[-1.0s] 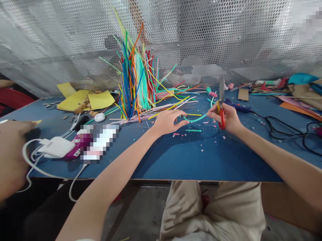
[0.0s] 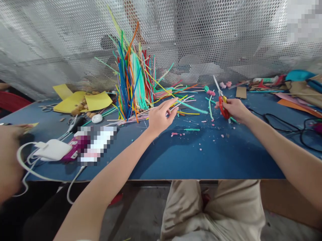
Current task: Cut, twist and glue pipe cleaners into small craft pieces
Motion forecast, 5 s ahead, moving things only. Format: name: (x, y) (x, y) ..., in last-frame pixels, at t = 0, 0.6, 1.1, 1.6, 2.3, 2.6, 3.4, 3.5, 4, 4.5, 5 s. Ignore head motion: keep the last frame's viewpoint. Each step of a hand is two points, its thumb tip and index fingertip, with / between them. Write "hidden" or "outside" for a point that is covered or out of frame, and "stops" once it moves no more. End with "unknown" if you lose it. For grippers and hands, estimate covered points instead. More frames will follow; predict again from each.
scissors with red and yellow handles: (221, 98) (232, 96) (226, 92) (218, 97) (206, 104) stops
long mint green pipe cleaner: (194, 108) (188, 87) (189, 90) (186, 91) (183, 96) (184, 97) (195, 103) (200, 99) (229, 78) (206, 98) (240, 95)
left hand: (177, 110)/(178, 100) (178, 110)/(170, 87) (178, 109)/(173, 88) (178, 111)/(173, 90) (168, 112)/(170, 95) (171, 111)/(174, 95) (180, 115)/(186, 99) (181, 116)/(184, 100) (175, 118)/(177, 113) (175, 117)/(177, 112) (174, 114)/(176, 109)
right hand: (215, 104)/(219, 106) (230, 96)/(228, 96) (224, 99)/(226, 95) unknown

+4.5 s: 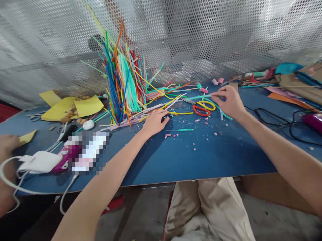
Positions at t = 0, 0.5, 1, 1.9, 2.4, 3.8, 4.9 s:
long mint green pipe cleaner: (198, 98) (229, 93) (215, 94) (188, 97) (184, 115) (210, 115) (204, 110)
short mint green pipe cleaner piece: (186, 130) (186, 130) (186, 130) (186, 130) (186, 130) (188, 123) (186, 122)
left hand: (168, 118)/(170, 113) (166, 115)/(168, 110) (167, 118)/(170, 110) (167, 116)/(171, 109) (174, 118)/(176, 113) (183, 124)/(185, 117) (183, 123)/(187, 113)
right hand: (214, 96)/(211, 95) (210, 101)/(205, 99) (205, 103)/(208, 105) (201, 108)/(199, 109) (197, 115)/(190, 110) (187, 123)/(187, 120) (188, 123)/(185, 122)

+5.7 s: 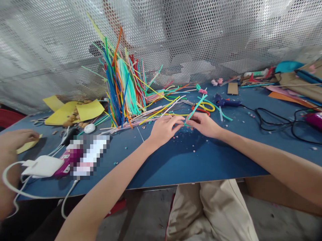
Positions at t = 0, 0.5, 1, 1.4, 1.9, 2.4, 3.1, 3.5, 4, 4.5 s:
long mint green pipe cleaner: (196, 108) (197, 105) (196, 103) (201, 99) (185, 109) (173, 115) (163, 107) (176, 115) (173, 110) (174, 112)
short mint green pipe cleaner piece: (187, 125) (186, 126) (188, 125) (182, 117) (180, 136) (180, 136) (177, 137) (181, 129) (185, 129) (185, 129)
left hand: (183, 126)/(184, 120) (184, 127)/(184, 125) (184, 127)/(182, 125) (179, 125)/(177, 121) (183, 122)/(183, 119) (177, 117)/(179, 119) (164, 107)/(168, 110) (173, 115)/(176, 120) (166, 111)/(171, 115) (171, 115)/(172, 119)
right hand: (186, 124)/(187, 124) (187, 123)/(187, 125) (189, 119)/(189, 121) (195, 116)/(197, 118) (187, 127)/(191, 129) (185, 129)/(187, 131) (183, 139)/(185, 137) (185, 129)/(188, 129) (203, 111)/(202, 106) (205, 113)/(206, 110)

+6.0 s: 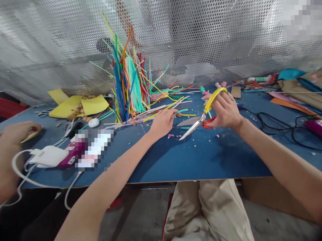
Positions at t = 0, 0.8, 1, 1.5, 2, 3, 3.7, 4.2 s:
scissors with red and yellow handles: (205, 115) (199, 121) (200, 111) (201, 112) (214, 103) (207, 105) (196, 118) (194, 121)
long mint green pipe cleaner: (180, 112) (175, 113) (174, 113) (169, 106) (188, 114) (183, 112) (180, 112) (180, 114)
right hand: (201, 121)/(201, 104) (199, 123)/(200, 115) (198, 118)/(202, 106) (198, 119)/(204, 113) (198, 115)/(205, 112) (197, 118)/(205, 114) (191, 130)/(201, 122) (189, 132)/(201, 126)

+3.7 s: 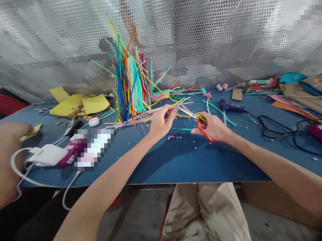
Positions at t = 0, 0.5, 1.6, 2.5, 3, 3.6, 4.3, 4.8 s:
scissors with red and yellow handles: (198, 120) (196, 123) (216, 104) (206, 113) (209, 110) (204, 115) (203, 117) (214, 101)
long mint green pipe cleaner: (182, 113) (181, 115) (175, 115) hidden hidden hidden hidden hidden
left hand: (176, 110)/(176, 112) (180, 113)/(180, 117) (176, 116)/(175, 117) (179, 112)/(176, 118) (171, 111)/(168, 110) (180, 124)/(186, 121) (177, 125)/(183, 121) (166, 107)/(164, 103)
right hand: (192, 131)/(202, 124) (190, 133)/(202, 128) (211, 109)/(212, 98) (211, 118)/(197, 115) (213, 116)/(201, 112) (209, 121)/(195, 119) (207, 122)/(196, 118) (216, 106)/(219, 93)

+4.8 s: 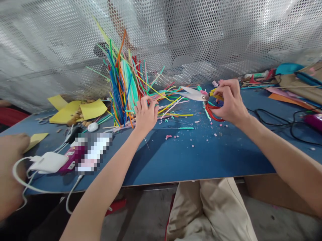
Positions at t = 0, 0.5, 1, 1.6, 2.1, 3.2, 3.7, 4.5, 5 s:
scissors with red and yellow handles: (207, 98) (210, 112) (203, 103) (213, 94) (215, 94) (195, 109) (214, 90) (203, 103) (202, 111)
long mint green pipe cleaner: hidden hidden (185, 117) (184, 111) (185, 111) (182, 118) (189, 106) (172, 113) (167, 112)
left hand: (160, 108)/(159, 104) (180, 121)/(183, 118) (181, 120)/(183, 119) (139, 99)/(140, 99) (155, 110)/(154, 95) (183, 121)/(183, 122) (167, 113)/(169, 116) (177, 115)/(179, 118) (169, 110)/(171, 113)
right hand: (210, 103)/(211, 90) (210, 109)/(216, 101) (192, 116)/(191, 112) (199, 105)/(204, 106) (201, 104)/(206, 105) (190, 118)/(195, 116) (206, 102)/(212, 101) (194, 113)/(198, 114) (194, 122)/(201, 119)

